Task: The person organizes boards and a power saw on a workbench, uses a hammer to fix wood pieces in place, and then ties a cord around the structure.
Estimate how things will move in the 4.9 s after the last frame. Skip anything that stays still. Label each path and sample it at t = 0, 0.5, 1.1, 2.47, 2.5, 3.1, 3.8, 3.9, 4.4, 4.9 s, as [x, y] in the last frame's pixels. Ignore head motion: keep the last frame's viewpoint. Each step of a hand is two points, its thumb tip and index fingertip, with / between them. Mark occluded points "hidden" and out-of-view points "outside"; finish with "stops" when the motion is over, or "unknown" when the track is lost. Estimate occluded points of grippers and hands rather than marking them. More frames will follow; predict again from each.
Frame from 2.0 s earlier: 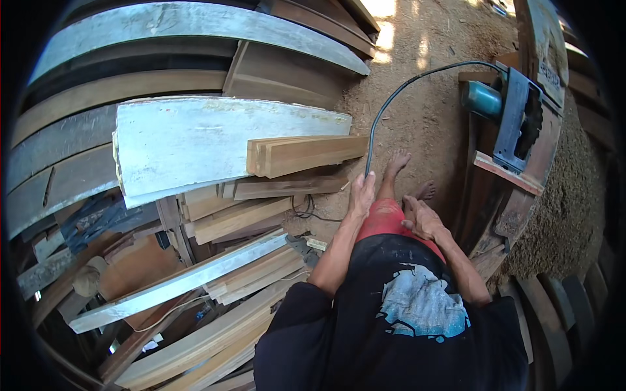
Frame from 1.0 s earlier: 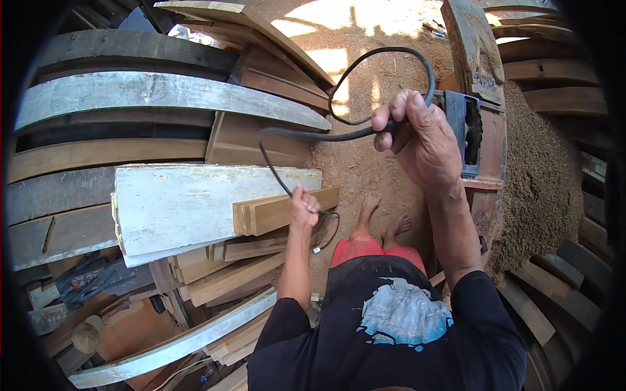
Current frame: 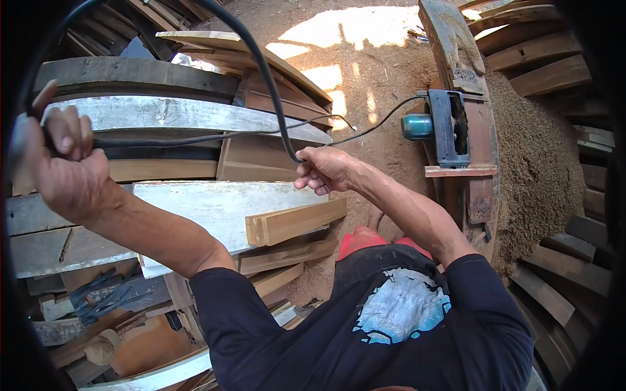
black power cord: [269, 83] [328, 157] [374, 157] stops
pale slotted board: hidden hidden [448, 369] [448, 369] [448, 369] [448, 369] [436, 368] [437, 366] [450, 368] [525, 284]
left hand: [33, 120]/[57, 78] [270, 145]/[264, 135] [403, 108]/[404, 117] [421, 140]/[423, 146] [422, 140]/[423, 148] [415, 133]/[415, 138] [416, 125]/[414, 131] [408, 128]/[403, 129] [429, 244]/[422, 236] [491, 251]/[520, 234]
right hand: [300, 155]/[302, 171] [389, 178]/[383, 187] [475, 248]/[472, 249] [447, 250]/[461, 252] [447, 251]/[460, 253] [452, 307]/[453, 312] [412, 360]/[403, 360] [412, 361]/[407, 357] [430, 371]/[430, 368] [523, 287]/[526, 281]

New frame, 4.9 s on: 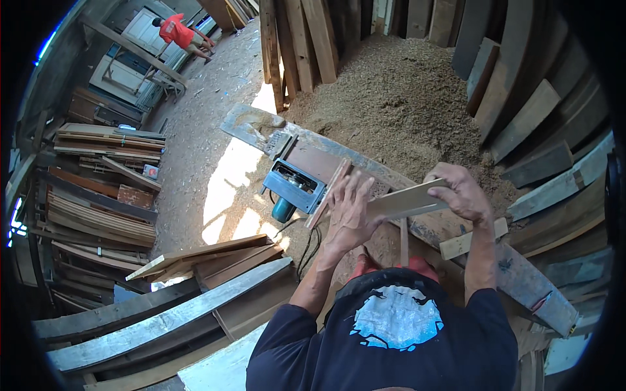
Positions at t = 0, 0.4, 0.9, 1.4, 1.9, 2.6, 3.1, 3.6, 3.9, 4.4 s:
pale slotted board: [406, 200] [290, 203] [293, 185] [291, 183] [289, 183] [296, 184] [302, 186] stops
wooden-handled hammer: [404, 238] [404, 238] [404, 238] [404, 238] [404, 238] [404, 238] [404, 238] [404, 238] [406, 224] [409, 209]
left hand: [380, 215]/[372, 179] [292, 210]/[295, 203] [298, 194]/[296, 192] [296, 195]/[295, 193] [294, 194]/[293, 192] [285, 195]/[279, 198] [285, 171]/[276, 165] [293, 200]/[282, 201] [296, 202]/[288, 195] [295, 203]/[291, 203]
right hand: [432, 193]/[431, 185] [331, 174]/[334, 161] [327, 185]/[330, 182] [322, 180]/[326, 178] [321, 180]/[325, 180] [334, 190]/[337, 181] [340, 199]/[341, 186] [369, 189]/[376, 177] [407, 216]/[417, 209] [406, 224]/[416, 213]

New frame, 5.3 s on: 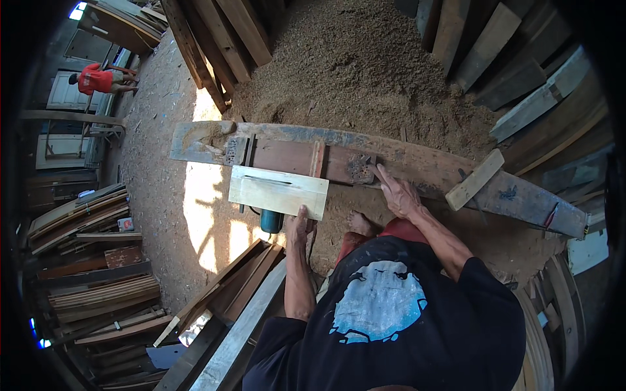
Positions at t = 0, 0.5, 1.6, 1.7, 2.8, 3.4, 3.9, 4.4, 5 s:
wooden-handled hammer: [378, 174] [378, 174] [411, 172] [411, 172] [401, 161] [416, 182] stops
left hand: [304, 205]/[304, 204] [303, 207]/[301, 205] [343, 175]/[341, 178] [339, 180]/[336, 182] [330, 181]/[332, 183] [344, 178]/[339, 179] [348, 176]/[344, 178] [352, 176]/[344, 176] [363, 211]/[360, 205]
right hand: [384, 188]/[381, 164] [388, 192]/[383, 170] [364, 177]/[358, 146] [359, 179]/[347, 147] [394, 184]/[400, 155] [452, 188]/[460, 173] [456, 185]/[464, 172] [443, 177]/[452, 164] [450, 172]/[466, 163]

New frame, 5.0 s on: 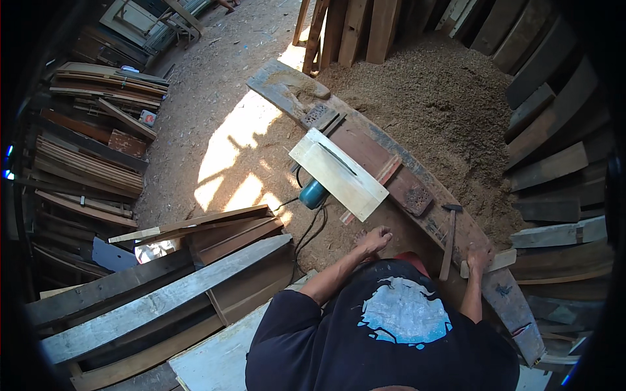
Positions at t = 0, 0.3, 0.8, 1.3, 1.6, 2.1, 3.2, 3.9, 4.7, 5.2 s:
wooden saw fence with metal bar: [489, 262] [490, 263] [489, 219] [387, 234] [326, 268] [300, 266] [295, 242] stops
left hand: [389, 235]/[387, 229] [387, 241]/[385, 236] [412, 238]/[410, 221] [380, 236]/[380, 226] [318, 271]/[320, 259] [290, 270]/[296, 261] [296, 250]/[300, 242] stops
right hand: [472, 245]/[487, 245] [469, 253]/[492, 256] [473, 242]/[491, 224] [408, 263]/[412, 231] [395, 244]/[392, 246] [354, 204]/[347, 203] [363, 196]/[353, 195] stops

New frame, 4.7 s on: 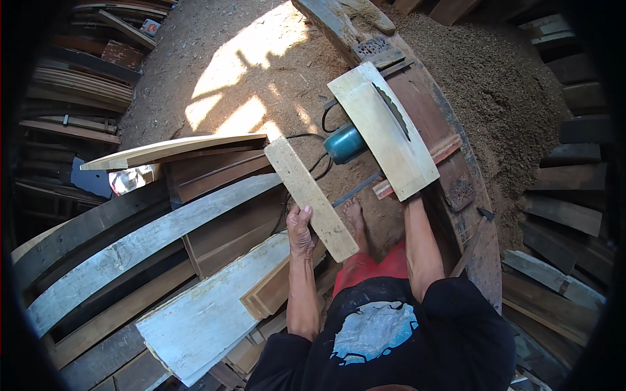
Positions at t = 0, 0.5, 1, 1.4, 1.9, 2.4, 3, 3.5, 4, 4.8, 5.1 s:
wooden saw fence with metal bar: [311, 198] [307, 200] [314, 199] [313, 191] [312, 193] [328, 185] [321, 188] [309, 188] [304, 194] [314, 188] [318, 187]
left hand: [308, 209]/[312, 196] [305, 210]/[308, 198] [313, 210]/[315, 197] [310, 203]/[314, 191] [310, 206]/[312, 193] [328, 200]/[327, 187] [320, 196]/[318, 186] [305, 188]/[307, 188] [297, 191]/[303, 191] [305, 188]/[310, 185] [310, 185]/[316, 182]
right hand: [400, 160]/[390, 155] [400, 161]/[390, 155] [401, 161]/[391, 155] [400, 162]/[391, 156] [399, 163]/[391, 156] [399, 166]/[391, 159] [414, 206]/[408, 204] [422, 182]/[418, 180] [423, 184]/[421, 188] stops

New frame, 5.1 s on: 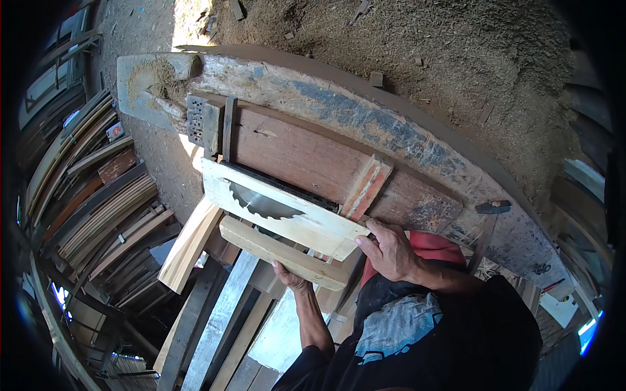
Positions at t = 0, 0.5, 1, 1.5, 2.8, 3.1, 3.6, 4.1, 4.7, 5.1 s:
pale slotted board: [283, 208] [283, 208] [283, 208] [284, 208] [276, 172] [280, 173] stops
wooden saw fence with metal bar: [282, 253] [282, 252] [282, 251] [285, 248] [301, 204] [307, 199] [303, 202] [301, 209] [304, 202] [301, 207]
left hand: [272, 261]/[280, 247] [272, 261]/[281, 247] [272, 260]/[281, 243] [274, 257]/[278, 234] [280, 217]/[295, 194] [278, 214]/[300, 189] [314, 230]/[318, 224] [337, 242]/[318, 228] [319, 233]/[318, 225] [229, 217]/[225, 212]
right hand: [359, 238]/[366, 234] [361, 237]/[365, 233] [361, 237]/[366, 233] [363, 235]/[368, 221] [341, 204]/[334, 182] [339, 206]/[334, 182] [345, 201]/[339, 176] [357, 177]/[350, 159] [357, 177]/[347, 161] [309, 127]/[315, 97]

